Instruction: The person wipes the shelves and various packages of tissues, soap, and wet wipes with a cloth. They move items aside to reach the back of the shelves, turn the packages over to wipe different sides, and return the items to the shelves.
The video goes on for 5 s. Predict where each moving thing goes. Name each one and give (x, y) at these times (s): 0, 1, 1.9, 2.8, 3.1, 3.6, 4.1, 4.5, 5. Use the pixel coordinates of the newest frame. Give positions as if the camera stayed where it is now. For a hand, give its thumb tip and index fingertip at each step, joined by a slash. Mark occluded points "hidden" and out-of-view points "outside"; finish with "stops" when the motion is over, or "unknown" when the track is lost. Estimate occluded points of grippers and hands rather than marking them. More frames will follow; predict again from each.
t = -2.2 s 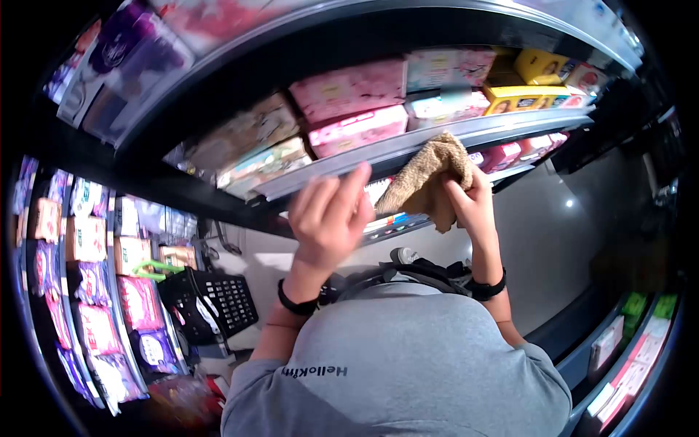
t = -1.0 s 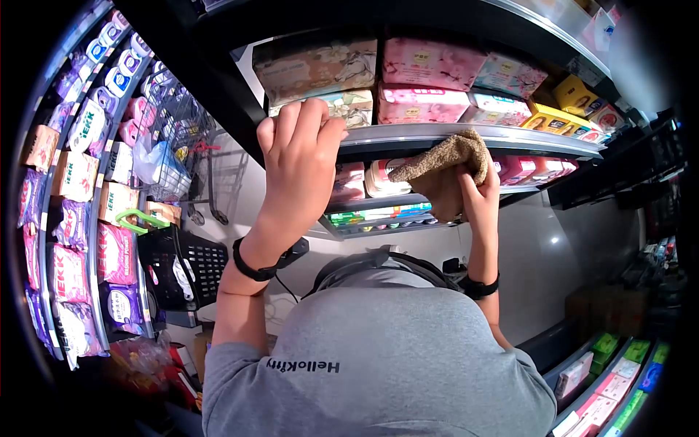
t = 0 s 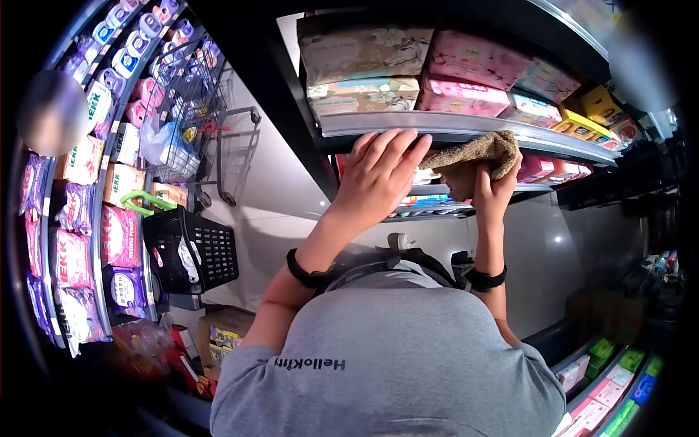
tan cleaning cloth: (475, 160) (468, 203) (451, 142) (341, 239) (381, 189) (421, 249) (428, 245) (479, 264) (504, 295)
pink soap pack with blue cartoon figure: (360, 168) (360, 168) (360, 168) (360, 168) (360, 168) (360, 168) (360, 168) (366, 147) (484, 273)
left hand: (410, 171)/(427, 139) (421, 176)/(432, 140) (415, 179)/(436, 159) (319, 227)/(307, 205) (387, 240)/(375, 192) (370, 226)/(381, 211) (366, 201)/(359, 177) (382, 161)/(374, 126) (481, 291)/(484, 235)
right hand: (482, 159)/(503, 136) (481, 198)/(492, 175) (413, 175)/(414, 154) (346, 210)/(336, 188) (383, 228)/(390, 175) (479, 237)/(468, 209) (415, 255)/(420, 221) (468, 268)/(481, 243) (483, 287)/(492, 275)

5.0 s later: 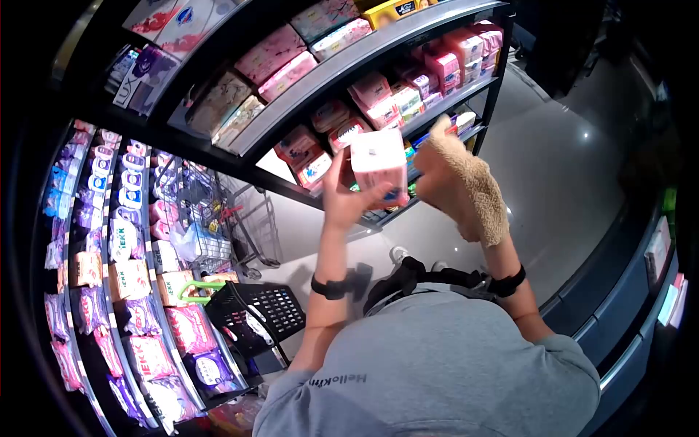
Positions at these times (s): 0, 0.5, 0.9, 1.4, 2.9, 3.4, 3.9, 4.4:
tan cleaning cloth: (467, 184) (483, 246) (545, 277) (592, 282) hidden hidden (610, 167) (593, 159)
pink soap pack with blue cartoon figure: (379, 166) (449, 241) (531, 273) (608, 283) (633, 137) (632, 123) (587, 127) (572, 112)
left hand: (391, 182)/(363, 141) (459, 287)/(396, 186) (520, 296)/(512, 206) (576, 307)/(612, 222) (638, 177)/(633, 129) (633, 166)/(616, 97) (584, 151)/(571, 125) (563, 121)/(549, 101)
right hand: (439, 190)/(437, 173) (439, 265)/(450, 180) (510, 298)/(533, 208) (545, 306)/(584, 250) unknown

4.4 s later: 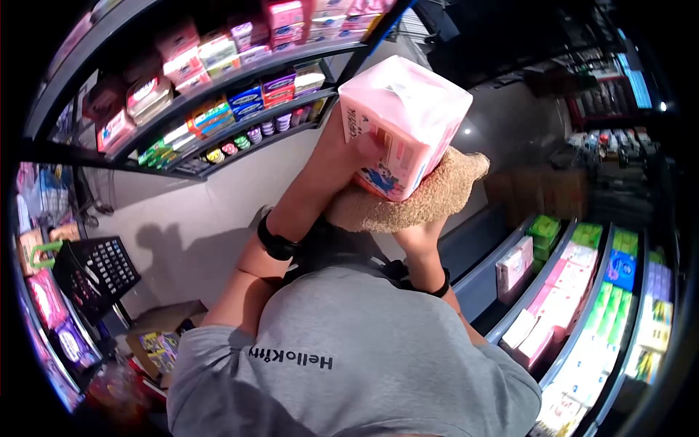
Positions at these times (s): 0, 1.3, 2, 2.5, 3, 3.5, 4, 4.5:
tan cleaning cloth: (428, 199) (220, 172) hidden hidden (246, 82) (190, 174) (268, 199) (386, 163)
pink soap pack with blue cartoon figure: (401, 126) (144, 116) (232, 34) (208, 29) (163, 85) (151, 196) (222, 172) (336, 170)
left hand: (366, 139)/(383, 91) (132, 136)/(139, 91) (235, 39)/(203, 7) (218, 46)/(180, 7) (153, 96)/(154, 41) (148, 228)/(112, 172) (187, 183)/(187, 137) (335, 180)/(324, 128)
right hand: (367, 205)/(424, 146) (187, 162)/(177, 89) unknown

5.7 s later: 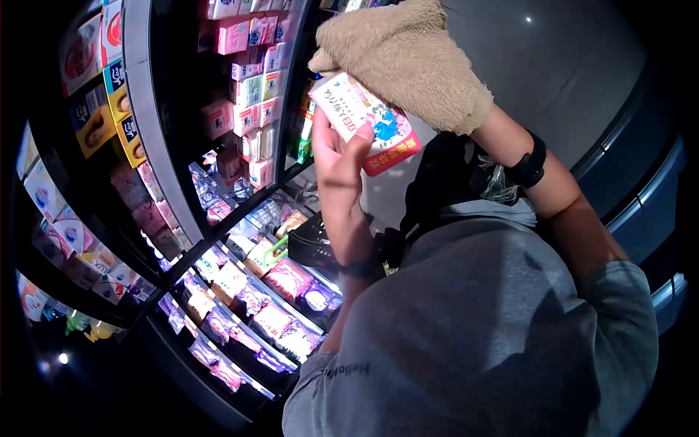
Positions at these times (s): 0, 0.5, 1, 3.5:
tan cleaning cloth: (406, 63) (458, 69) (486, 75) (271, 255)
pink soap pack with blue cartoon figure: (366, 122) (408, 124) (435, 119) (247, 256)
left hand: (369, 122)/(342, 83) (416, 112)/(382, 72) (440, 120)/(416, 78) (236, 265)/(231, 229)
right hand: (382, 95)/(363, 49) (430, 93)/(421, 41) (459, 84)/(450, 46) (269, 239)/(246, 223)

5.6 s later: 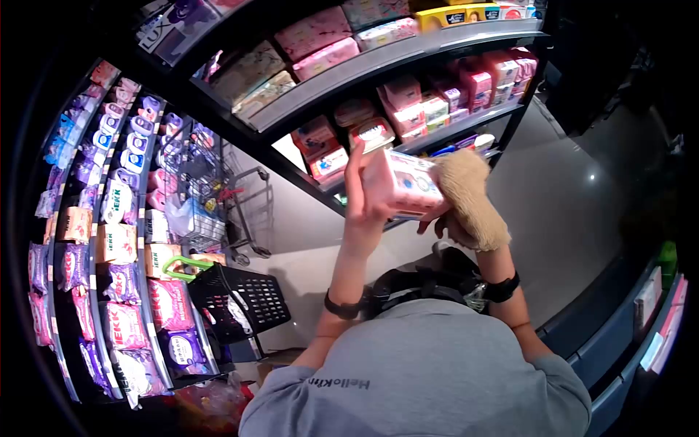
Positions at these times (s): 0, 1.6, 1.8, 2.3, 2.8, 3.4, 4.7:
tan cleaning cloth: (472, 197) (509, 168) (510, 170) (495, 182) (516, 178) (542, 166) (550, 118)
pink soap pack with blue cartoon figure: (405, 185) (439, 134) (464, 135) (447, 175) (354, 161) (321, 139) (325, 146)
pink and white OMO soap pack: (401, 96) (401, 96) (401, 96) (401, 96) (401, 96) (401, 96) (475, 100)
left hand: (379, 198)/(367, 140) (452, 151)/(430, 119) (470, 153)/(443, 124) (445, 199)/(442, 152) (353, 177)/(344, 148) (321, 153)/(320, 131) (491, 111)/(475, 90)
right hand: (436, 220)/(427, 185) (486, 170)/(481, 140) (473, 160)/(484, 134) (483, 174)/(472, 157) (497, 192)/(496, 148) (541, 143)/(532, 140) (532, 109)/(528, 91)

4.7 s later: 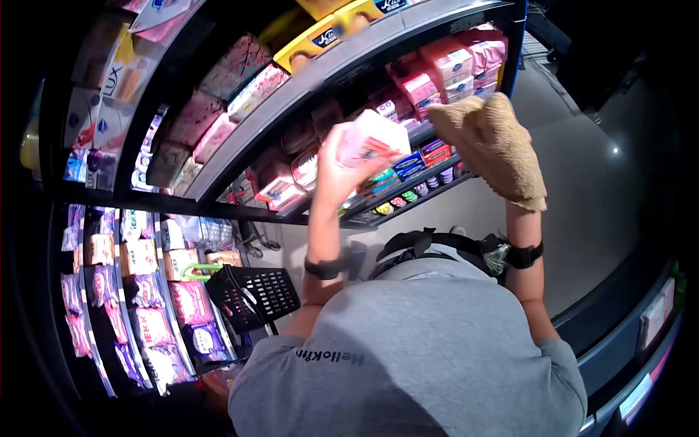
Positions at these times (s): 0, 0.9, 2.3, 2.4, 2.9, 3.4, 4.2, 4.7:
tan cleaning cloth: (494, 144) (494, 180) (347, 192) (344, 198) (361, 250) (349, 244) (308, 229) (360, 221)
pink and white OMO soap pack: (372, 140) (441, 159) (287, 192) (275, 196) (287, 228) (280, 226) (258, 225) (291, 223)
left hand: (389, 155)/(369, 127) (457, 178)/(435, 130) (322, 208)/(277, 170) (310, 211)/(266, 173) (312, 251)/(289, 198) (308, 249)/(277, 196) (299, 257)/(249, 191) (327, 255)/(273, 190)
right hand: (467, 132)/(454, 109) (456, 195)/(465, 146) (322, 189)/(312, 151) (315, 179)/(318, 153) (330, 234)/(348, 209) (327, 233)/(330, 192) (283, 249)/(289, 171) (318, 218)/(326, 171)

